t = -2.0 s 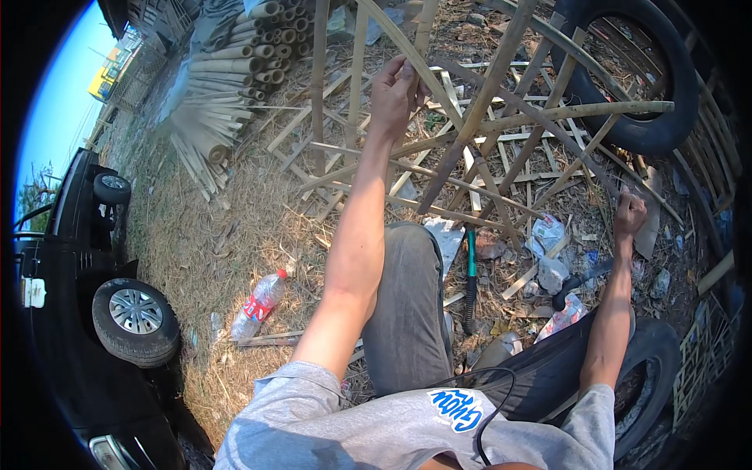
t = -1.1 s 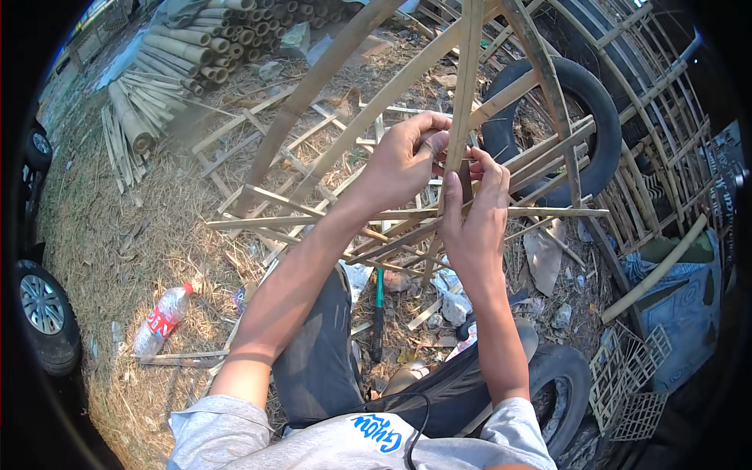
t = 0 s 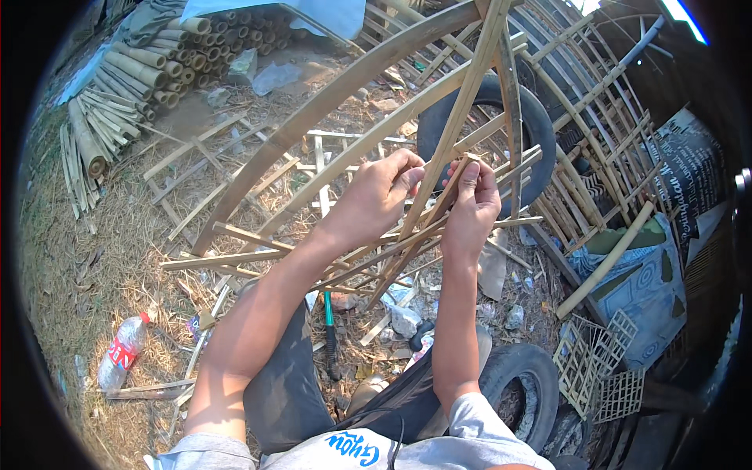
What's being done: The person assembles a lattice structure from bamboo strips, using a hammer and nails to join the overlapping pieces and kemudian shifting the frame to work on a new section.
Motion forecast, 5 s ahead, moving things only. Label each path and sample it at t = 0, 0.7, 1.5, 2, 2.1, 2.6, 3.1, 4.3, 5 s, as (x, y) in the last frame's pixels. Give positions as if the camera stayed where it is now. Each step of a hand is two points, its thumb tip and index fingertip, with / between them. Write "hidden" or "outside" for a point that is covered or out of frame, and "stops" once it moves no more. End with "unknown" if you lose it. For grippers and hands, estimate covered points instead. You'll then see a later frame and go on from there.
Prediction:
woven bamboo lattice frame: (399, 182) (407, 182) (398, 193) (402, 200) (401, 202) (401, 202) (392, 206) (403, 200) (391, 210)
dark bamboo strip: (423, 235) (434, 235) (432, 242) (438, 242) (436, 243) (436, 246) (431, 254) (437, 241) (420, 241)
left hand: (420, 174)/(421, 178) (429, 185)/(442, 174) (442, 185)/(449, 171) (452, 194)/(458, 187) (455, 197)/(457, 188) (460, 200)/(448, 196) (443, 180)/(443, 183) (473, 167)/(478, 179) (451, 189)/(448, 166)
right hand: (470, 165)/(456, 164) (497, 179)/(476, 174) (478, 175)/(475, 185) (487, 183)/(474, 186) (484, 187)/(467, 186) (480, 187)/(460, 192) (429, 211)/(450, 184) (428, 222)/(457, 188) (454, 262)/(444, 274)

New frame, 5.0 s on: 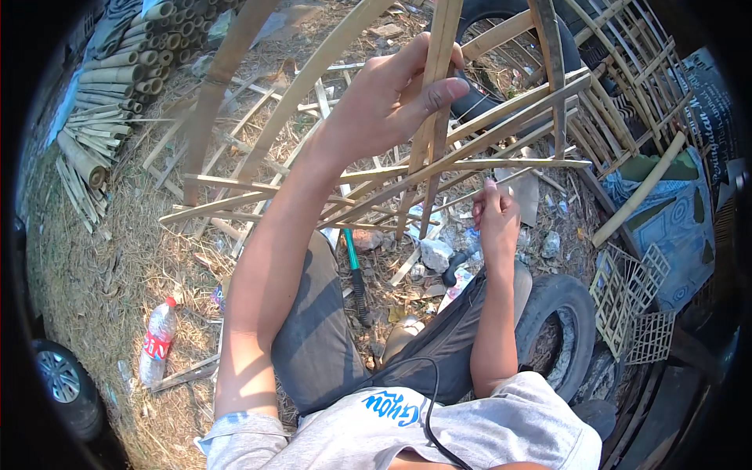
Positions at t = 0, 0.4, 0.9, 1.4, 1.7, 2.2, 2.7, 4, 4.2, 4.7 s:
woven bamboo lattice frame: (394, 129) (389, 137) (395, 119) (421, 98) (419, 93) (431, 140) (434, 125) (393, 112) (389, 127) (382, 132)
dark bamboo strip: (436, 164) (430, 165) (473, 186) (523, 183) (513, 182) (550, 212) (556, 207) (441, 114) (426, 122) (403, 126)
left hand: (468, 94)/(461, 66) (441, 85)/(438, 63) (483, 116)/(473, 88) (489, 143)/(459, 101) (473, 125)/(449, 92) (550, 174)/(513, 167) (540, 166)/(495, 154) (398, 94)/(363, 55) (341, 64)/outside (323, 28)/(324, 12)
right hand: (487, 186)/(476, 201) (440, 213)/(427, 222) (462, 222)/(457, 226) (547, 229)/(542, 230) (550, 236)/(544, 234) (550, 228)/(547, 221) (557, 228)/(548, 220) (515, 185)/(505, 181) (519, 188)/(513, 184) (507, 185)/(501, 184)

